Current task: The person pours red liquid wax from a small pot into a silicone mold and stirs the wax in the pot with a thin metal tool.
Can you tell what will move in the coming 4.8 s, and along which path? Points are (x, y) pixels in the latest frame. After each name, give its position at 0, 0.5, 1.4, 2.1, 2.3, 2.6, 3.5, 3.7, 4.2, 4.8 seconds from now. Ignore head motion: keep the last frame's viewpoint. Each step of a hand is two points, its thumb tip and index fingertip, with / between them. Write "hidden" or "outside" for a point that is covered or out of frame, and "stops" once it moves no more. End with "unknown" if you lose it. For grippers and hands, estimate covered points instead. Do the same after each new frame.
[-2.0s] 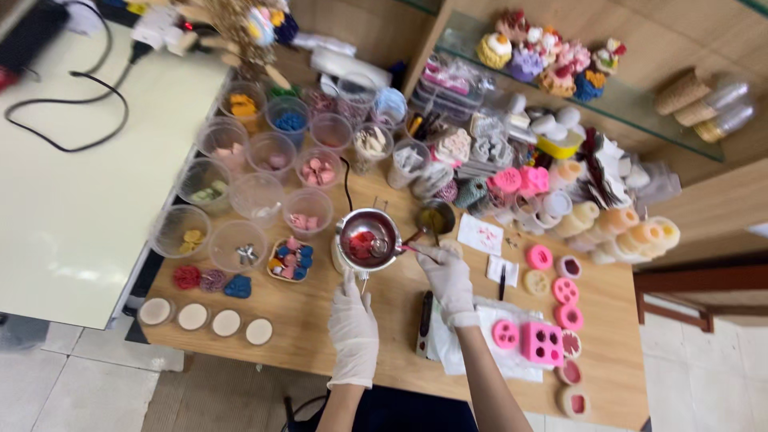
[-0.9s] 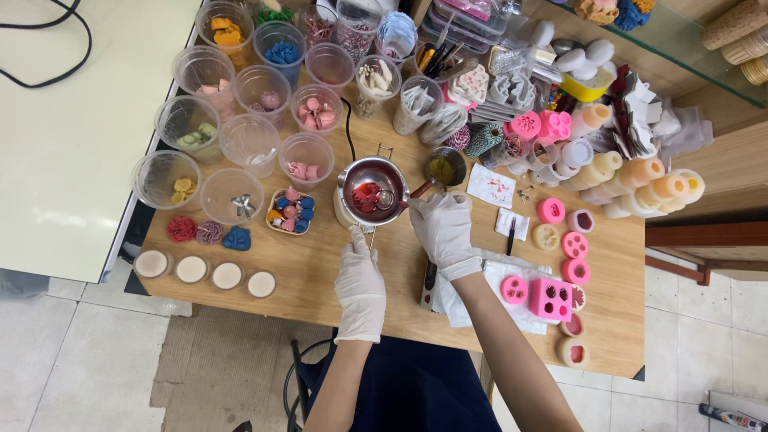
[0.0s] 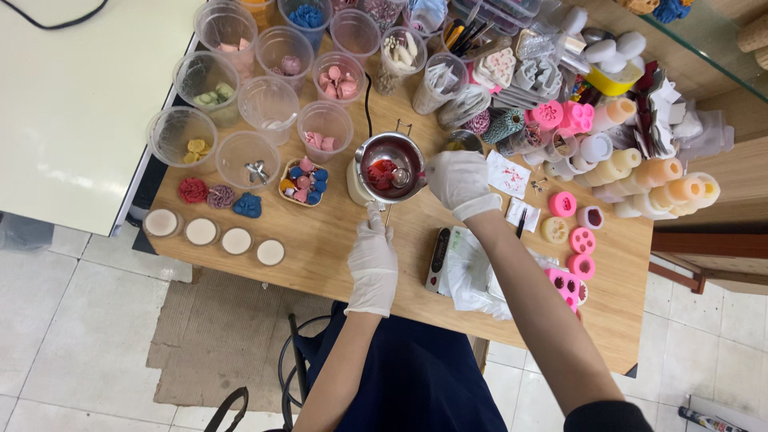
steel melting pot with wire handle: (391, 168) (390, 170) (390, 167) (385, 170) (389, 167) (407, 177) (406, 169) stops
thin pink stick: (419, 178) (418, 178) (424, 174) (493, 168) (554, 181) (516, 215) (514, 197) stops
left hand: (388, 229)/(368, 202) (389, 228)/(368, 203) (387, 229)/(371, 205) (385, 233)/(364, 204) (389, 233)/(367, 203) (399, 240)/(378, 203) (486, 361)/(455, 325) (449, 379)/(409, 345) (386, 344)/(341, 339) (381, 229)/(372, 227)
right hand: (431, 167)/(436, 174) (434, 178)/(421, 173) (433, 170)/(440, 172) (510, 174)/(505, 172) (562, 190)/(561, 189) (518, 221)/(518, 220) (441, 251)/(443, 248) (395, 259)/(401, 254) (377, 204)/(380, 202) (424, 193)/(421, 196)

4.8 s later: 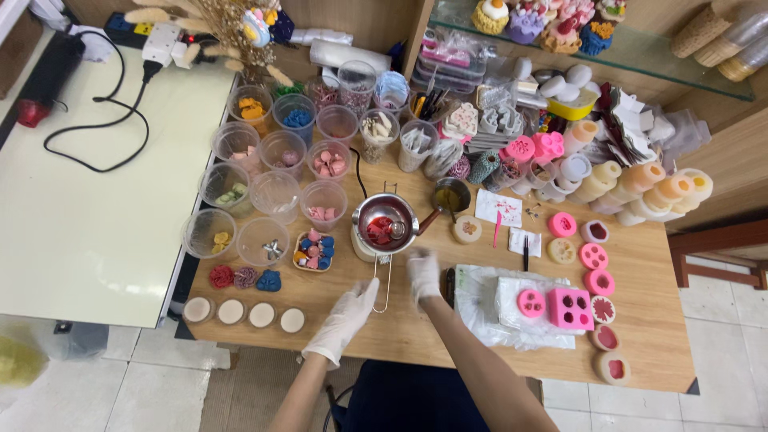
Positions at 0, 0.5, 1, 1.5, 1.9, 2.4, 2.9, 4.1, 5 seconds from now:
small metal spoon: (397, 230) (395, 228) (393, 225) (382, 218) (396, 223) (382, 222) (391, 222) (388, 225) (385, 222)
left hand: (376, 282)/(372, 283) (367, 266)/(383, 286) (366, 264)/(381, 284) (372, 252)/(387, 276) (369, 251)/(381, 278) (369, 252)/(380, 280) (368, 252)/(379, 280) (382, 265)/(354, 259) (383, 265)/(357, 262)
right hand: (414, 243)/(413, 246) (366, 237)/(366, 225) (409, 215)/(411, 214) (392, 212)/(393, 206) (398, 215)/(400, 214) (391, 218)/(390, 217) stops

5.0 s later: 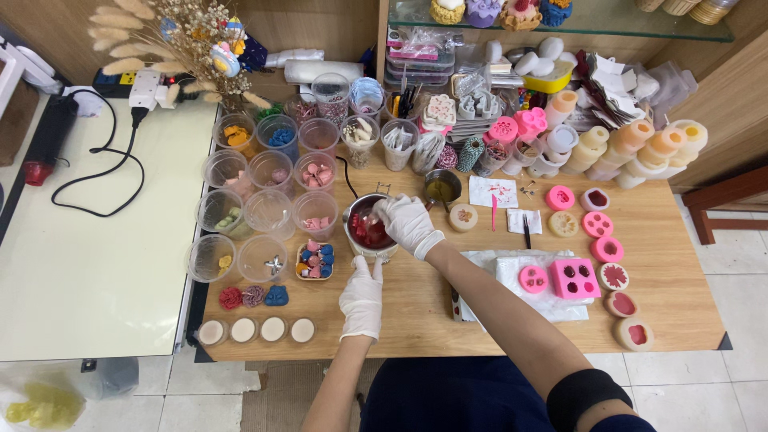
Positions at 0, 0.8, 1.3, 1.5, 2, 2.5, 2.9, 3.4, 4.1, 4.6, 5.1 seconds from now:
small metal spoon: (371, 220) (372, 217) (372, 218) (367, 224) (378, 234) (384, 227) (370, 230) (380, 221) (378, 227) (386, 224) (371, 225)

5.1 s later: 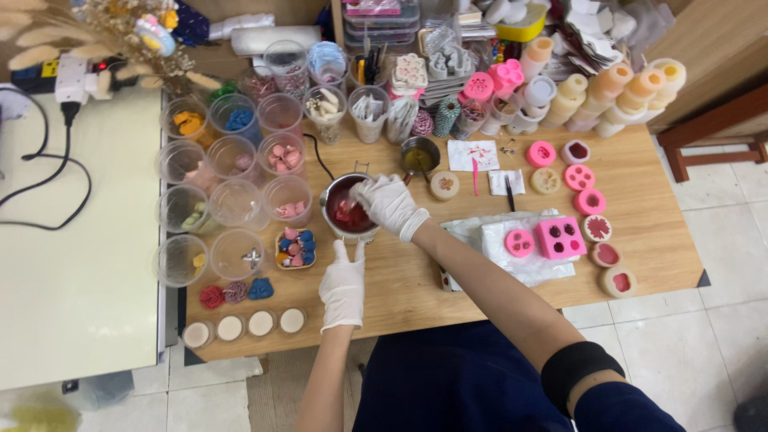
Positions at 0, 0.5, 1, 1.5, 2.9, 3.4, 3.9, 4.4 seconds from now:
left hand: (362, 246)/(337, 243) (360, 243)/(338, 242) (360, 243)/(337, 241) (359, 244)/(337, 242) (361, 241)/(340, 242) (369, 259)/(331, 259) (409, 283)/(316, 238) (364, 260)/(313, 240)

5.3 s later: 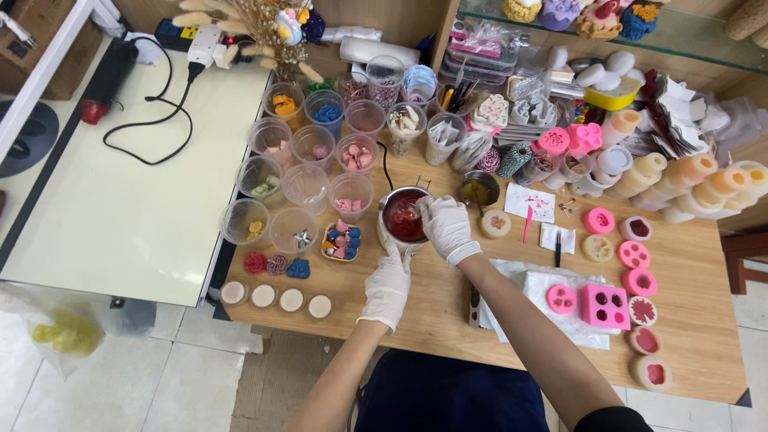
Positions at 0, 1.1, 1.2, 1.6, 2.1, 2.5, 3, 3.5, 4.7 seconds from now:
small metal spoon: (412, 211) (414, 224) (407, 216) (410, 229) (406, 215) (411, 228) (413, 217) (418, 227) (420, 226)

